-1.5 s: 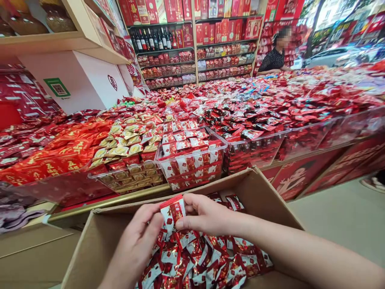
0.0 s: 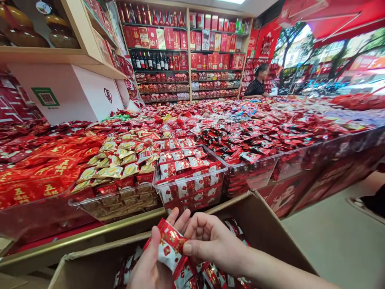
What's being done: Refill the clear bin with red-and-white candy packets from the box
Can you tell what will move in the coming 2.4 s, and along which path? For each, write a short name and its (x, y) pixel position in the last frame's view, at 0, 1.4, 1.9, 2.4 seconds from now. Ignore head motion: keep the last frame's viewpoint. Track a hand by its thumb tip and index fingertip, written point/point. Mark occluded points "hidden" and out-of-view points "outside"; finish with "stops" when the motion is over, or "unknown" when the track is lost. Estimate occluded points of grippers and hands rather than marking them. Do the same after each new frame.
right hand: (181, 253)/(189, 242) (205, 158)/(203, 158) (203, 269)/(204, 273) (210, 285)/(211, 285)

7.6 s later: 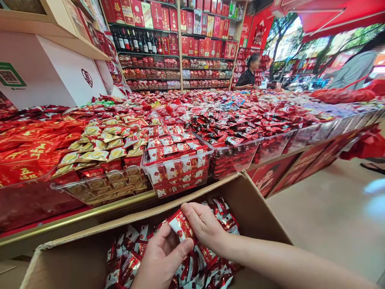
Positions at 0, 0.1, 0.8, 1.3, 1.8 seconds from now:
red-and-white candy packet: (182, 226) (179, 223) (185, 220) (192, 232) (192, 227)
left hand: (191, 233)/(186, 214) (191, 233)/(188, 213) (190, 234)/(191, 226) (186, 247)/(178, 268) (164, 219)/(193, 238)
right hand: (182, 206)/(188, 223) (183, 208)/(187, 218) (188, 214)/(191, 208) (189, 215)/(191, 222) (200, 214)/(196, 215)

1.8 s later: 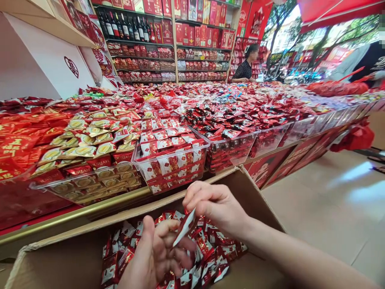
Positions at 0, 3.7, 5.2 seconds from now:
right hand: (194, 213)/(189, 214) (201, 271)/(198, 263) (184, 215)/(196, 228)

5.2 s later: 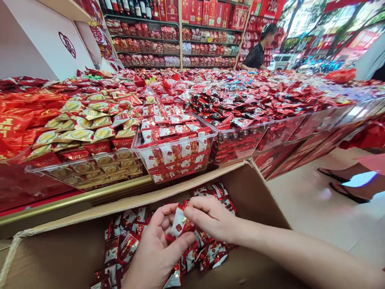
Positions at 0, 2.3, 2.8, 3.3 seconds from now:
right hand: (187, 207)/(198, 220) (177, 126)/(178, 129) (172, 230)/(182, 235) (177, 237)/(181, 222)

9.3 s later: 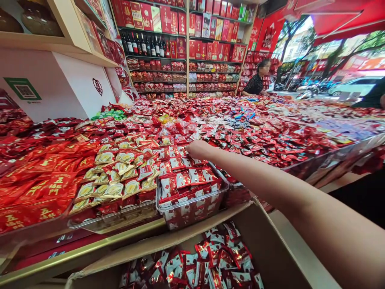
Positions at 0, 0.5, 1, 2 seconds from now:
right hand: (191, 152)/(189, 153) (177, 154)/(176, 154) (174, 173)/(173, 171) (209, 245)/(208, 238)

